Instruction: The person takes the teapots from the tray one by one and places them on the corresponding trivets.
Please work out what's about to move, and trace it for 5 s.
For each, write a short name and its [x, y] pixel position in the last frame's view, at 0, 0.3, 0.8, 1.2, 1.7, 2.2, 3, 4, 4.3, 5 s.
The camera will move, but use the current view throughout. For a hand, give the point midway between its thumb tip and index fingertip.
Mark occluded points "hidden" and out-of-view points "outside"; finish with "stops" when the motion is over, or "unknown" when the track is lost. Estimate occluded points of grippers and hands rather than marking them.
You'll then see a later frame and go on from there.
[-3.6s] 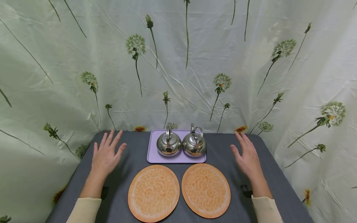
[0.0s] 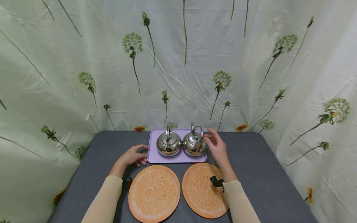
right hand: [204, 133] [203, 134] [201, 133] [200, 133] [199, 133] [197, 134] [197, 134] [198, 134] [198, 135] [198, 138]

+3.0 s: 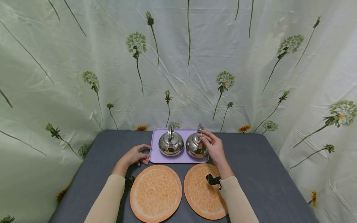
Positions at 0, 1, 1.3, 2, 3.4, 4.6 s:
stainless steel teapot: [197, 144] [197, 144] [196, 145] [196, 149] [186, 160] [173, 173]
right hand: [200, 134] [201, 135] [200, 135] [200, 138] [192, 151] [178, 165]

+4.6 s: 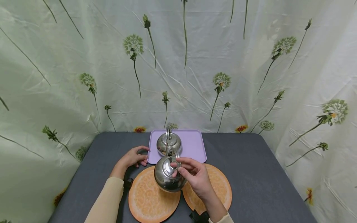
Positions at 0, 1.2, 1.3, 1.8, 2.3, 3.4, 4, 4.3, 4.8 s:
stainless steel teapot: [171, 173] [160, 186] [159, 187] [156, 191] stops
right hand: [175, 165] [161, 180] [160, 181] [154, 186] [153, 187] [166, 175] [175, 161] [178, 154] [181, 146]

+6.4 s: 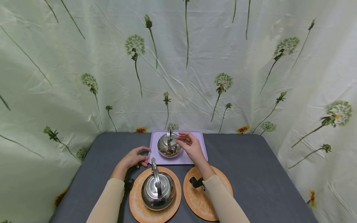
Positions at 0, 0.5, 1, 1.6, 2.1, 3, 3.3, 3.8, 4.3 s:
stainless steel teapot: [170, 144] [170, 144] [170, 144] [169, 144] [169, 145] [170, 145] [171, 145] [173, 145] [178, 146]
right hand: [176, 138] [173, 138] [170, 138] [167, 138] [166, 138] [169, 139] [170, 138] [174, 139] [179, 139]

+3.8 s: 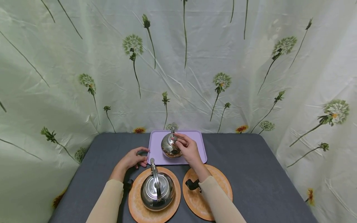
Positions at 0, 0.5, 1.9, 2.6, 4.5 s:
stainless steel teapot: [172, 145] [177, 146] [191, 149] [198, 155] [210, 180]
right hand: [173, 139] [178, 139] [194, 143] [202, 148] [215, 173]

